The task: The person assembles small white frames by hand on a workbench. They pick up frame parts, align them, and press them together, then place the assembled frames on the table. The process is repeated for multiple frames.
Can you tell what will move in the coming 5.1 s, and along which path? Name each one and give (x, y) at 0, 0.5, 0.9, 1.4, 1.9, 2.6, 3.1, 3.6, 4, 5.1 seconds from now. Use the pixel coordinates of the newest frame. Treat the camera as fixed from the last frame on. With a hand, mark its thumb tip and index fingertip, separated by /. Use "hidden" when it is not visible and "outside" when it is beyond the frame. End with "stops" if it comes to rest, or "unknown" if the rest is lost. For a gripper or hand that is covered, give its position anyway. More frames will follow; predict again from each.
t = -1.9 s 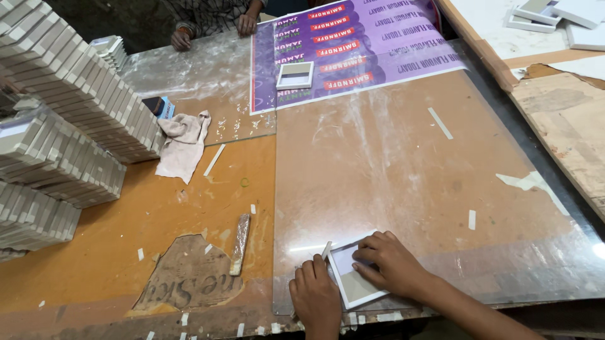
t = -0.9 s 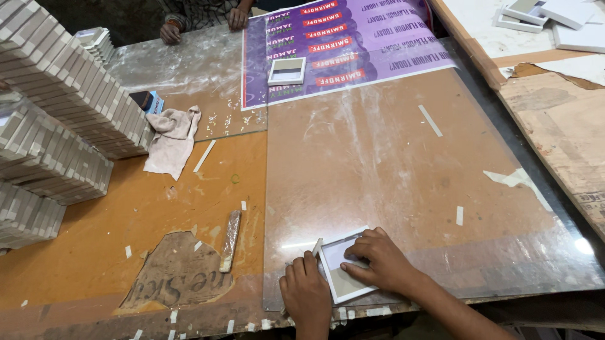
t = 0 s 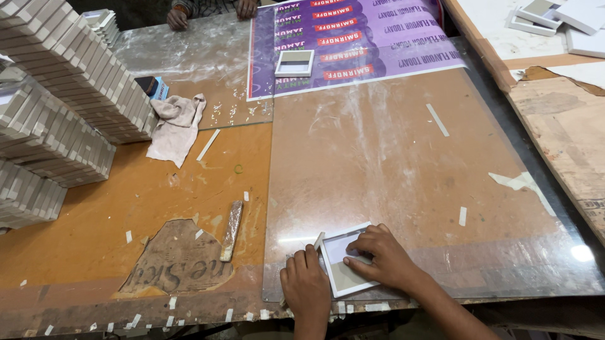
small white box frame: (351, 260) (351, 260) (351, 260) (350, 260) (350, 260) (348, 259) (347, 264) (348, 268) (355, 267) (335, 268)
flat pale creasing stick: (319, 242) (319, 242) (319, 242) (317, 243) (316, 243) (315, 244) (320, 243) (321, 282) (335, 237) (322, 284)
left hand: (314, 259)/(308, 248) (314, 259)/(307, 248) (313, 259)/(307, 249) (313, 259)/(307, 249) (312, 260)/(307, 250) (310, 262)/(307, 250) (315, 261)/(316, 246) (310, 300)/(317, 281) (323, 246)/(331, 233) (325, 310)/(319, 289)
right hand: (347, 263)/(350, 254) (347, 263)/(350, 253) (347, 263)/(350, 253) (347, 263)/(350, 254) (346, 264)/(349, 254) (346, 298)/(349, 253) (344, 307)/(343, 260) (354, 315)/(350, 277) (358, 308)/(347, 291) (352, 303)/(363, 290)

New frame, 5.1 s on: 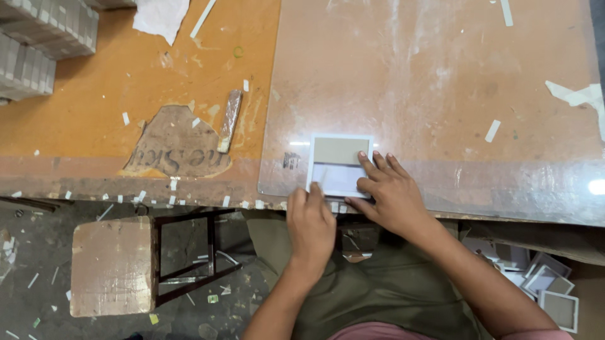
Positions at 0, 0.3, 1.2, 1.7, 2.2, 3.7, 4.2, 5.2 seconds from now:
small white box frame: (340, 165) (341, 162) (343, 177) (529, 252) hidden hidden hidden hidden
flat pale creasing stick: (323, 179) (356, 196) (293, 181) (293, 133) (288, 140) (291, 166) (287, 170) (329, 135)
left hand: (322, 203)/(320, 184) (355, 214)/(354, 201) (331, 155)/(333, 147) (290, 148)/(286, 134) (283, 154)/(281, 138) (287, 169)/(281, 165) (278, 174)/(277, 167) (318, 151)/(325, 133)
right hand: (351, 200)/(365, 190) (361, 197)/(367, 185) (358, 201)/(366, 186) (525, 281)/(544, 265) (509, 266)/(513, 241) unknown

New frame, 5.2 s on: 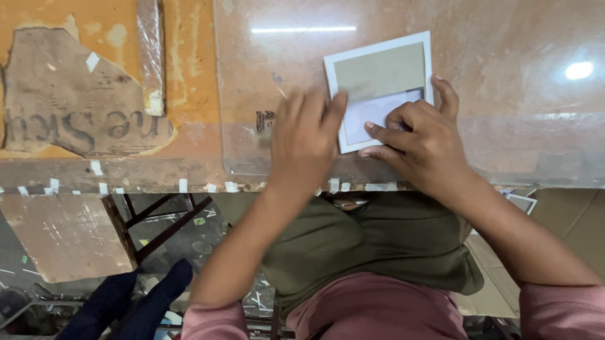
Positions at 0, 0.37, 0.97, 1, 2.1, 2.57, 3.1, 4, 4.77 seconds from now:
small white box frame: (380, 92) (369, 103) (375, 93) (372, 94) (372, 128) (366, 140) (382, 150) (361, 138) (397, 138)
flat pale creasing stick: (348, 94) (337, 184) (319, 103) (321, 94) (346, 77) (330, 157) (335, 145) (343, 122) (367, 131)
left hand: (332, 120)/(342, 92) (317, 206)/(327, 180) (302, 127)/(310, 101) (304, 117)/(311, 91) (323, 97)/(338, 73) (305, 173)/(320, 154) (348, 129)/(340, 123) (320, 145)/(336, 119) unknown
right hand: (370, 157)/(372, 132) (375, 170)/(375, 140) (366, 150)/(357, 125) (367, 152)/(359, 127) (376, 181)/(381, 128) (374, 188)/(382, 138) (373, 193)/(376, 151) (362, 182)/(381, 136) (373, 171)/(464, 121)

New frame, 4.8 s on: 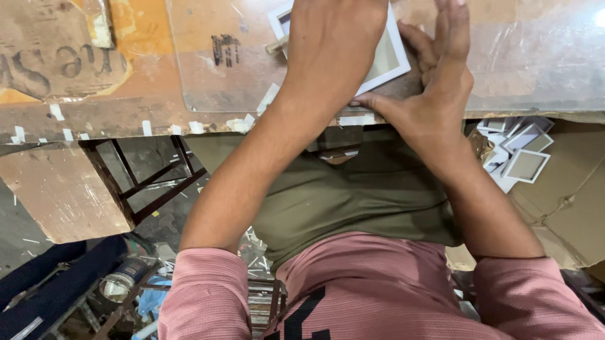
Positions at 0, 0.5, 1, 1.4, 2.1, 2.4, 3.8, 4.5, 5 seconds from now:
small white box frame: (378, 49) (352, 14) (353, 7) (344, 0) (386, 4) (385, 4) (328, 48) (325, 47) (298, 80)
flat pale creasing stick: (339, 36) (358, 40) (323, 29) (300, 22) (277, 9) (275, 10) (340, 48) (378, 79) outside
right hand: (355, 99)/(457, 10) (355, 88)/(366, 33) (351, 81)/(353, 49) (349, 83)/(353, 49) (353, 73)/(363, 51) (354, 71)/(364, 50) (360, 116)/(395, 44) (329, 109)/(335, 77) (322, 114)/(312, 63)

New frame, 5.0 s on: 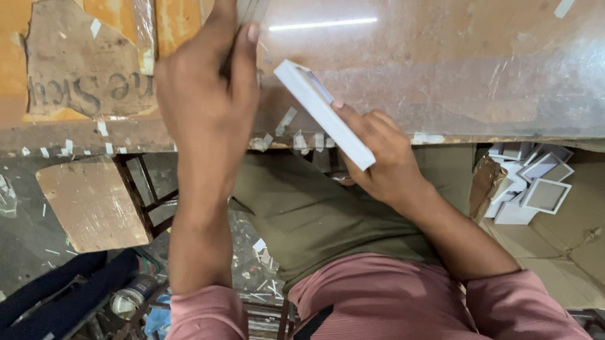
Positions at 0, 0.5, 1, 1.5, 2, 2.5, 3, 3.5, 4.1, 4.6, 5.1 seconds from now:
small white box frame: (323, 113) (336, 119) (312, 124) (336, 128) (345, 130) (335, 102) (332, 122) (329, 107) (364, 115) (329, 102) (326, 101)
flat pale creasing stick: (248, 19) (293, 166) (330, 171) (331, 98) (311, 145) (397, 145) (240, 43) (414, 175) (287, 108) (352, 114) (233, 11)
left hand: (251, 23)/outside (333, 176)/(285, 97) (321, 174)/(324, 122) (311, 118)/(317, 84) (356, 175)/(322, 117) (410, 177)/(384, 106) (243, 54)/(226, 25) (412, 193)/(404, 150) (312, 121)/(306, 101) (375, 146)/(343, 70) (229, 29)/(211, 4)
right hand: (342, 143)/(338, 100) (348, 146)/(346, 110) (361, 217)/(364, 117) (339, 166)/(342, 122) (345, 169)/(343, 126) (345, 160)/(344, 105) (340, 155)/(334, 121) (338, 144)/(329, 117) (403, 149)/(386, 102) (354, 144)/(349, 108) (348, 125)/(347, 114)

